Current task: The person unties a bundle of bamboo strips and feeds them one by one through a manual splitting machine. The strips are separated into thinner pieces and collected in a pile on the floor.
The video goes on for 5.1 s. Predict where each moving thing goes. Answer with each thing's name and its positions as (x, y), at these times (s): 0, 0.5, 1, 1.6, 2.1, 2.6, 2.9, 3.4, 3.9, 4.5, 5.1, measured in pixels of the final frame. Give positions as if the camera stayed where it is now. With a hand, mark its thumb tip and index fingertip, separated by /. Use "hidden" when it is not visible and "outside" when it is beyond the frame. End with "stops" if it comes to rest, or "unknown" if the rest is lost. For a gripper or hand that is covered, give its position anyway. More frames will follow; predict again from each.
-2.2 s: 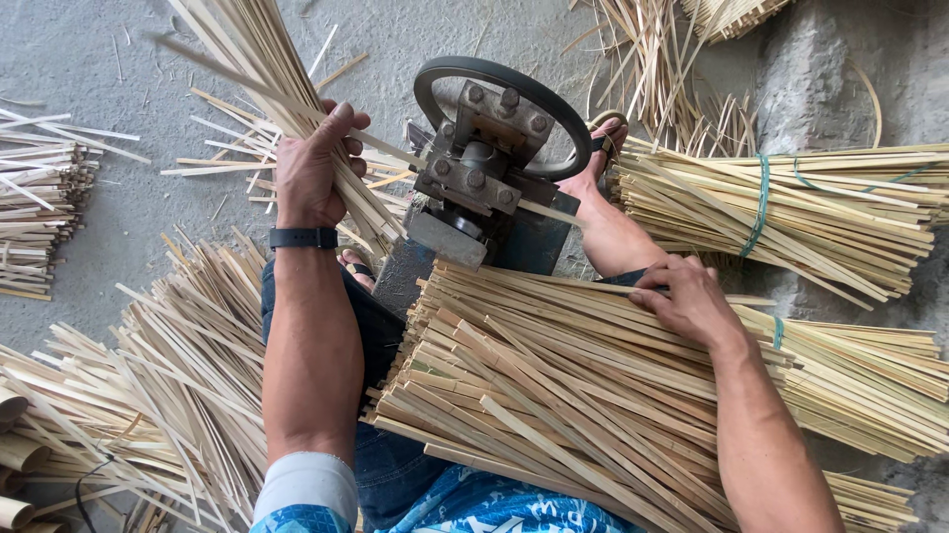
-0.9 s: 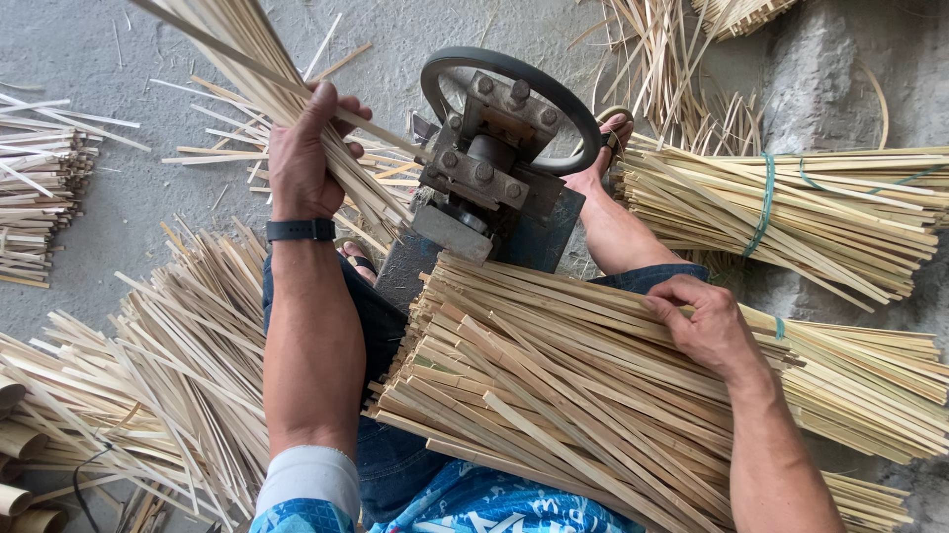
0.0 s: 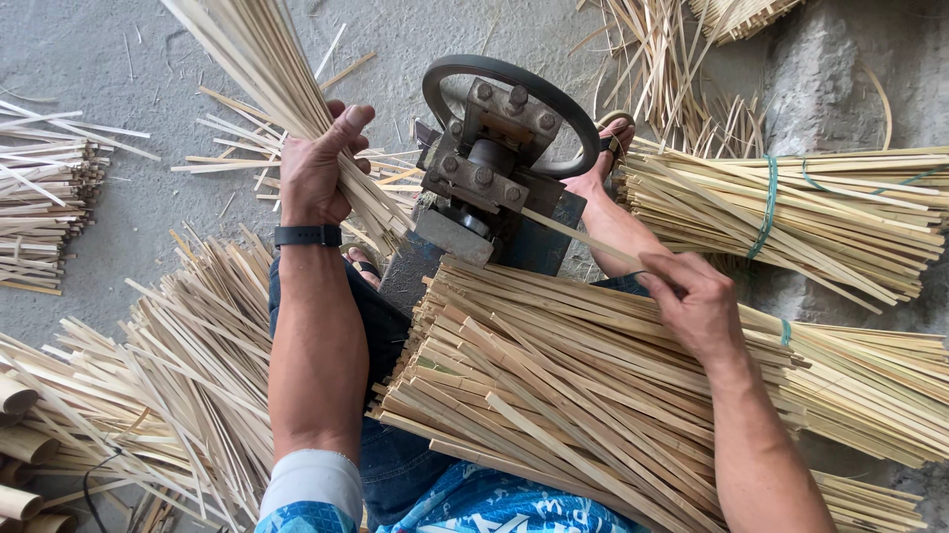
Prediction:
thick bunch of thin pale bamboo strips: (297, 104) (298, 105) (302, 97) (168, 103) (311, 102) (242, 100) (267, 109) (294, 108) (314, 102) (289, 105) (306, 98)
single bamboo strip: (608, 252) (308, 89) hidden hidden hidden hidden hidden hidden hidden hidden hidden
single bamboo strip: hidden hidden (661, 311) (651, 268) (354, 120) hidden hidden hidden hidden hidden hidden
single bamboo strip: hidden hidden hidden hidden hidden hidden (662, 322) (662, 272) (352, 118) hidden hidden
single bamboo strip: hidden hidden hidden hidden hidden hidden hidden hidden hidden (581, 232) (280, 80)
left hand: (361, 109)/(341, 103) (343, 102)/(355, 109) (341, 85)/(346, 89) (249, 66)/(261, 76) (357, 105)/(360, 109) (285, 89)/(303, 108) (298, 90)/(308, 102) (347, 101)/(337, 97) (360, 104)/(352, 95) (326, 93)/(325, 97) (341, 89)/(349, 100)
right hand: (641, 278)/(648, 257) (624, 311)/(629, 303) (648, 327)/(646, 317) (669, 277)/(669, 267) (623, 304)/(625, 297) (642, 317)/(642, 309) (644, 328)/(646, 321) (686, 277)/(685, 271) (633, 303)/(637, 295) (625, 263)/(624, 245) (669, 302)/(669, 294)

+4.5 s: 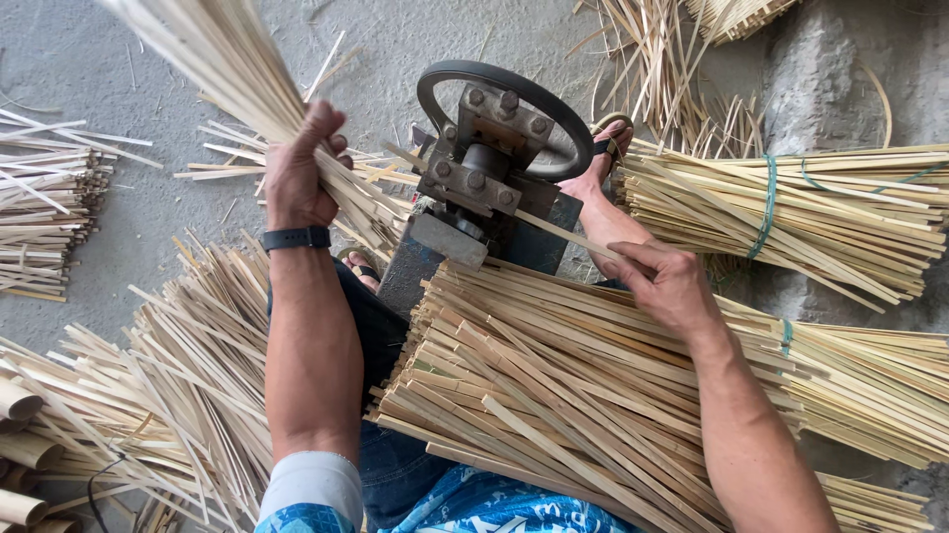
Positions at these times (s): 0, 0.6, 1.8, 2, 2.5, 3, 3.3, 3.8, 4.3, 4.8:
thick bunch of thin pale bamboo strips: (279, 116) (296, 108) (291, 110) (298, 98) (239, 109) (308, 110) (251, 121) (314, 118) (303, 115) (260, 116)
single bamboo strip: (571, 237) (269, 91) hidden hidden hidden hidden hidden hidden hidden hidden
single bamboo strip: hidden hidden (657, 295) (680, 278) (629, 256) (271, 76) hidden hidden hidden hidden
single bamboo strip: hidden hidden hidden hidden hidden (677, 281) (670, 256) (494, 196) (292, 88) hidden
left hand: (315, 103)/(315, 106) (329, 99)/(338, 109) (324, 94)/(339, 108) (333, 77)/(351, 95) (281, 94)/(291, 100) (341, 99)/(349, 103) (281, 88)/(295, 104) (360, 113)/(355, 110) (330, 99)/(341, 107) (283, 87)/(299, 103)
right hand: (614, 267)/(614, 250) (659, 306)/(659, 298) (686, 303)/(683, 292) (701, 293)/(702, 284) (643, 271)/(644, 252) (674, 289)/(675, 275) (660, 265)/(665, 249) (624, 297)/(626, 271) (628, 322)/(638, 305) (686, 290)/(692, 301)

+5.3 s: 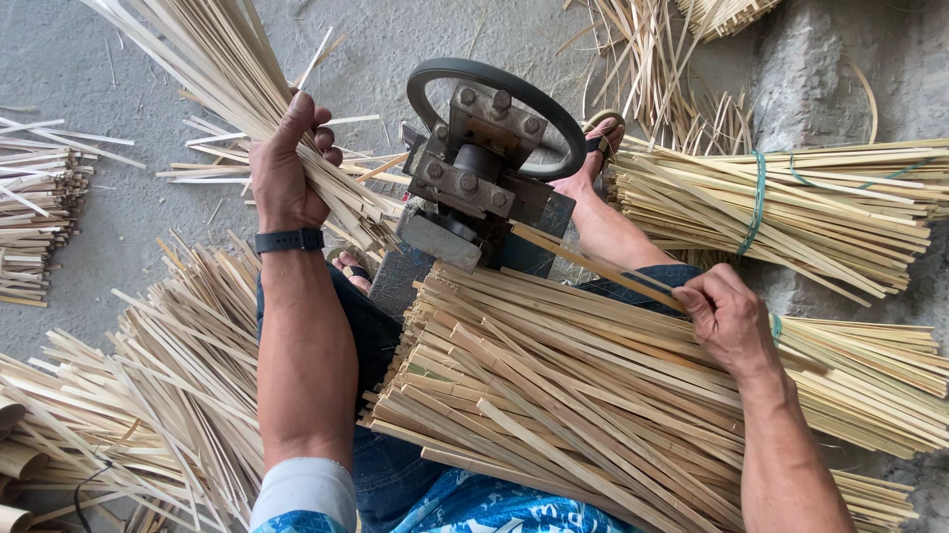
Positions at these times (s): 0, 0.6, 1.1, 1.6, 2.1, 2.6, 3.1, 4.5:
thick bunch of thin pale bamboo strips: (267, 118) (291, 115) (267, 110) (240, 108) (277, 106) (179, 95) (290, 103) (288, 103)
single bamboo strip: (667, 299) (542, 227) (241, 79) hidden hidden hidden hidden hidden
single bamboo strip: hidden hidden (684, 278) (549, 227) (262, 79) hidden hidden hidden
single bamboo strip: hidden hidden hidden hidden (676, 281) (660, 267) (352, 123) hidden
left hand: (299, 98)/(299, 93) (342, 114)/(330, 104) (295, 89)/(313, 98) (283, 94)/(293, 97) (317, 89)/(322, 94) (223, 62)/(243, 70) (338, 100)/(340, 102) (332, 89)/(335, 96)
right hand: (673, 290)/(683, 292) (621, 280)/(636, 267) (681, 286)/(677, 272) (628, 286)/(638, 255) (677, 290)/(675, 277) (660, 275)/(662, 266) (635, 299)/(635, 289) (625, 318)/(629, 304)

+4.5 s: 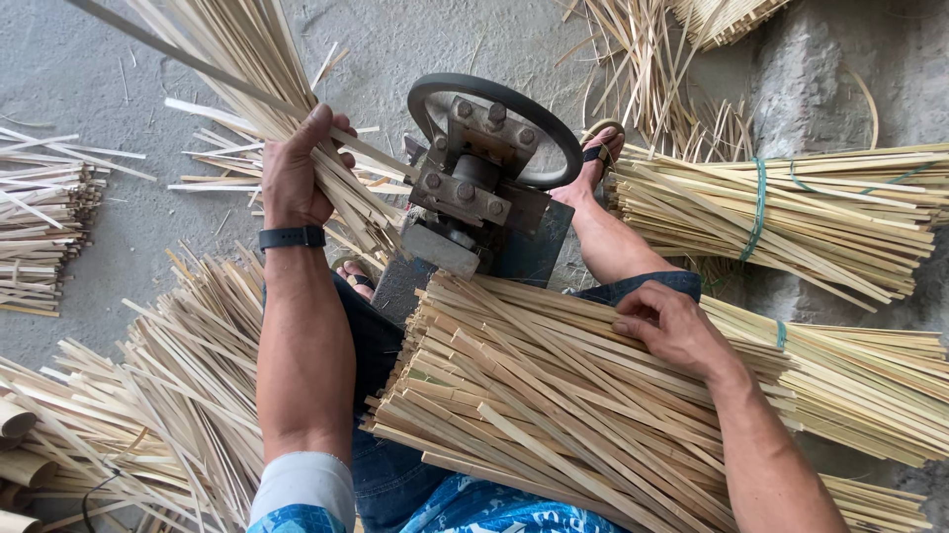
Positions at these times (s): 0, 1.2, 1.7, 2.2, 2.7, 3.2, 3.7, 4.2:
thick bunch of thin pale bamboo strips: (285, 121) (296, 126) (199, 154) (192, 388) (208, 437) stops
small handful of pale bamboo strips: hidden hidden hidden hidden (371, 195) (371, 195) (348, 199) (226, 168)
left hand: (324, 108)/(329, 114) (341, 118)/(330, 106) (144, 105)/(172, 122) (215, 407)/(193, 415) (252, 176)/(201, 206) (402, 148)/(399, 181) (349, 174)/(354, 172) (214, 149)/(225, 145)
right hand: (616, 327)/(621, 313) (591, 278)/(603, 254) (605, 289)/(610, 288) (611, 282)/(621, 285) (620, 309)/(629, 308) (632, 325)/(632, 320) (616, 322)/(618, 318) (605, 321)/(611, 319)

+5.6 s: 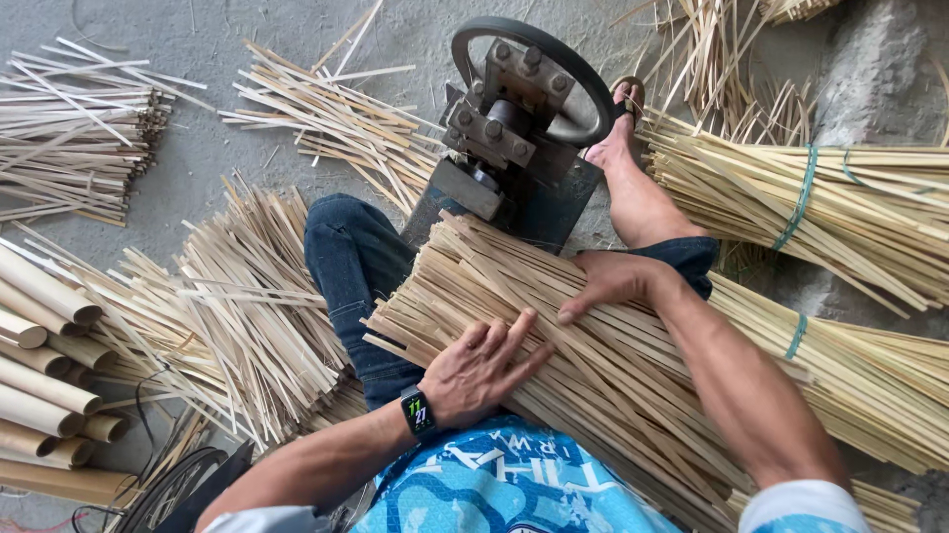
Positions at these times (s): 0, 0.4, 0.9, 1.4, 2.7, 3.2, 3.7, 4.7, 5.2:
large untied bundle of tan bamboo strips: (578, 355) (608, 354) (623, 347) stops
sparse bunch of thin bamboo strips: hidden hidden hidden hidden (337, 51) (353, 63) (352, 54) (363, 61) (348, 53)
left hand: (513, 371)/(553, 340) (531, 420)/(567, 363) (460, 227)/(460, 213) (388, 121)/(390, 118) (376, 57)/(386, 71) (404, 71)/(405, 78) (378, 57)/(396, 68) (402, 69)/(407, 78) (364, 50)/(385, 62)
right hand: (560, 323)/(554, 296) (597, 317)/(609, 240) (622, 272)/(629, 258) (655, 236)/(660, 230) (679, 263)/(684, 255) (669, 253)/(675, 244) (615, 262)/(617, 256) (619, 233)/(624, 226) (638, 290)/(638, 272)

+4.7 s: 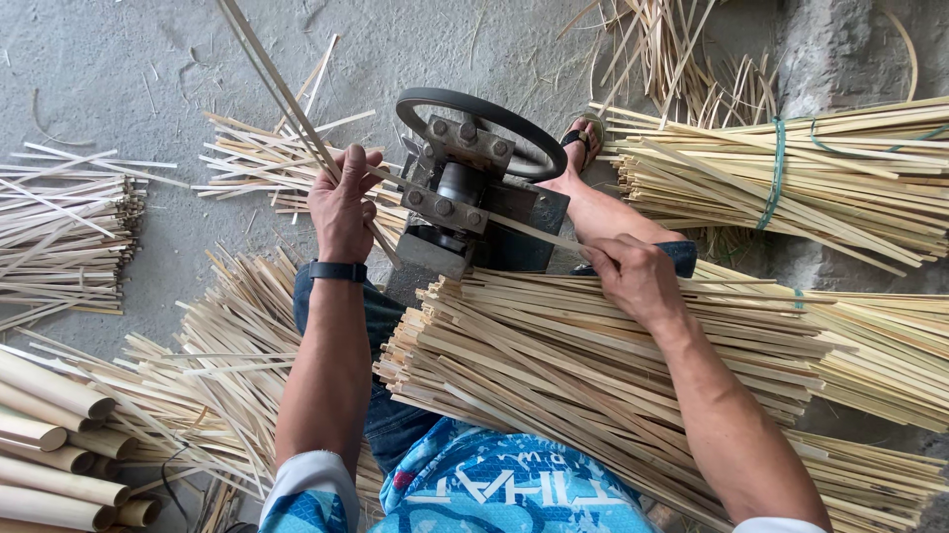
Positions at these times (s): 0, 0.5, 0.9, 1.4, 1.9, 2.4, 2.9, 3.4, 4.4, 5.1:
sparse bunch of thin bamboo strips: (314, 145) (299, 141) (260, 148) (301, 149) (308, 146) (287, 146) (315, 143) (285, 144) (263, 150) (317, 143)
left hand: (351, 145)/(359, 149) (313, 136)/(335, 141) (269, 142)/(299, 138) (338, 148)/(347, 152) (326, 134)/(345, 140) (317, 140)/(329, 153) (344, 137)/(359, 143) (310, 133)/(325, 148) (274, 143)/(304, 147) (348, 138)/(368, 153)
right hand: (583, 255)/(588, 246) (611, 304)/(610, 285) (618, 271)/(622, 265) (580, 264)/(590, 249) (616, 283)/(616, 273) (582, 258)/(586, 246) (612, 281)/(614, 276) (598, 260)/(604, 248) (627, 291)/(624, 284) (594, 286)/(605, 264)

